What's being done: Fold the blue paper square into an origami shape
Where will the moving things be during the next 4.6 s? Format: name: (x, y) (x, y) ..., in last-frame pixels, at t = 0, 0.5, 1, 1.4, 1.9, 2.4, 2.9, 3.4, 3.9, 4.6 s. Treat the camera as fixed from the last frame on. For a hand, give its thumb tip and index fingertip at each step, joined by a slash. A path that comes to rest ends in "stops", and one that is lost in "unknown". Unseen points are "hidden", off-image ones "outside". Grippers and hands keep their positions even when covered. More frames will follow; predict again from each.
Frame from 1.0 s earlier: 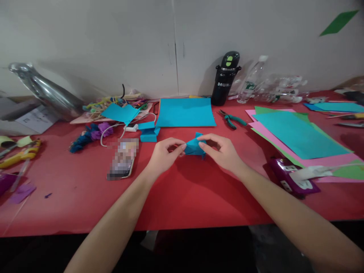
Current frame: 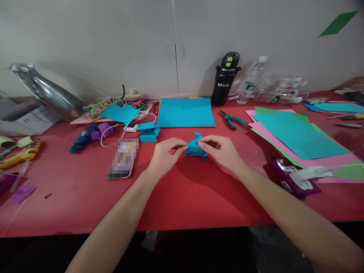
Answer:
folded blue origami paper: (195, 148) (195, 148) (195, 147) (195, 147) (196, 147) (195, 152) (199, 170) (194, 161) (191, 152) (189, 147)
left hand: (186, 147)/(188, 147) (186, 146)/(188, 148) (185, 147)/(187, 148) (189, 150)/(188, 143) (187, 149)/(188, 147) (184, 144)/(185, 144) (196, 155)/(197, 157) (191, 147)/(191, 149) (184, 141)/(183, 145) (182, 139)/(181, 142)
right hand: (200, 145)/(198, 144) (200, 145)/(198, 144) (200, 145)/(198, 144) (200, 145)/(198, 144) (201, 144)/(200, 144) (215, 136)/(210, 136) (199, 154)/(203, 155) (203, 144)/(199, 148) (199, 149)/(199, 139) (199, 147)/(202, 152)

